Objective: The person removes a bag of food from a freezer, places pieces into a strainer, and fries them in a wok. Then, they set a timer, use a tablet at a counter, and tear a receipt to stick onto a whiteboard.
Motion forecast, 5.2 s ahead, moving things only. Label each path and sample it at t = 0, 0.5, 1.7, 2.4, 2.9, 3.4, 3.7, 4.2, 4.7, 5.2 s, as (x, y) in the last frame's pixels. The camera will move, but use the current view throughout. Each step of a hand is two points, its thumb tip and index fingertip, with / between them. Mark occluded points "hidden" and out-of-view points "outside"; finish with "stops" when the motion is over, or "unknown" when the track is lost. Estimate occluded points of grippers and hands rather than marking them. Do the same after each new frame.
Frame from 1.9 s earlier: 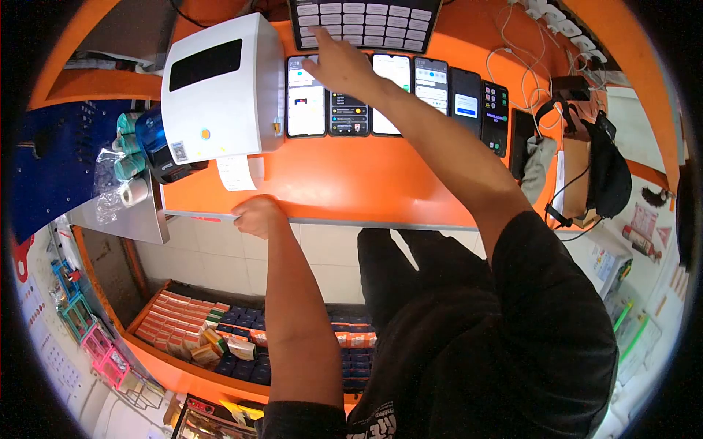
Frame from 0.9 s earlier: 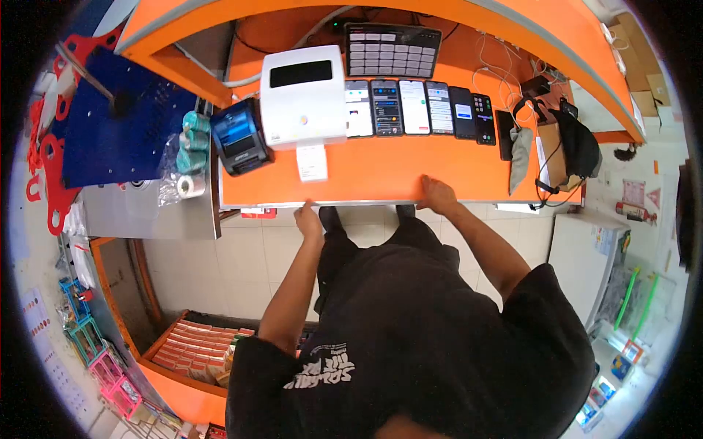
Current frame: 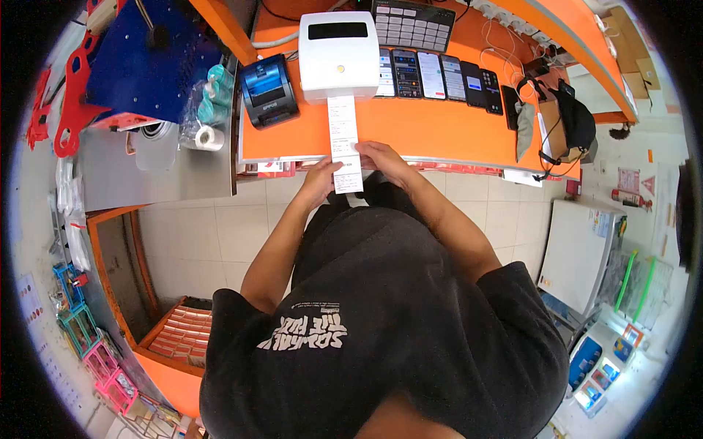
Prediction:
white printed receipt: (345, 145) (346, 151) (342, 150) (341, 146) (325, 142) (341, 154) (336, 147) (327, 140) (328, 153) (468, 214)
left hand: (340, 162)/(346, 157) (333, 185)/(346, 187) (351, 176)/(357, 173) (348, 181)/(347, 176) (325, 178)/(323, 169) (330, 119)/(324, 124) (333, 113)/(332, 118) (315, 88)/(295, 79) (310, 88)/(296, 80) (431, 221)/(441, 215)
right hand: (358, 147)/(352, 150) (356, 184)/(353, 182) (352, 185)/(344, 179) (344, 190)/(347, 190) (327, 150)/(319, 150) (344, 157)/(351, 156) (343, 132)/(360, 128) (342, 108)/(336, 110) (334, 134)/(333, 138) (501, 222)/(499, 216)

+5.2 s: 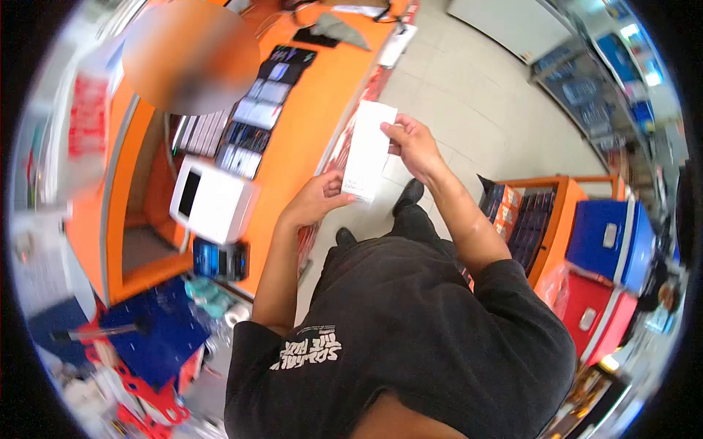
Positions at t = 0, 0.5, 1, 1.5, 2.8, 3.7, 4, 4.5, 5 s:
white printed receipt: (368, 150) (537, 90) (570, 51) (608, 77) (658, 174) hidden hidden (643, 296) (638, 309)
torn white paper scrap: hidden hidden hidden hidden (658, 167) (663, 234) (657, 251) (649, 292) hidden
left hand: (352, 198)/(354, 181) (537, 85)/(533, 86) (571, 47)/(566, 46) (612, 75)/(609, 74) (659, 171)/(657, 171) (663, 238)/(663, 237) (658, 255)/(657, 252) (650, 293)/(650, 292) (636, 302)/(636, 302)
right hand: (383, 124)/(379, 121) (567, 83)/(566, 70) (575, 50)/(572, 51) (611, 77)/(608, 77) (660, 174)/(659, 175) (630, 242)/(628, 242) (635, 256)/(634, 257) (644, 298)/(642, 299) (639, 312)/(637, 311)

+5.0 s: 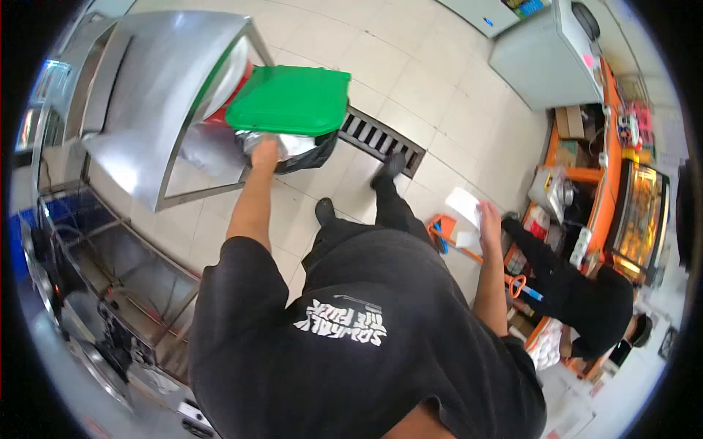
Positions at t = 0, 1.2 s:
white printed receipt: (465, 205) outside
left hand: (273, 148)/(273, 146) outside
right hand: (483, 204)/(476, 203) outside

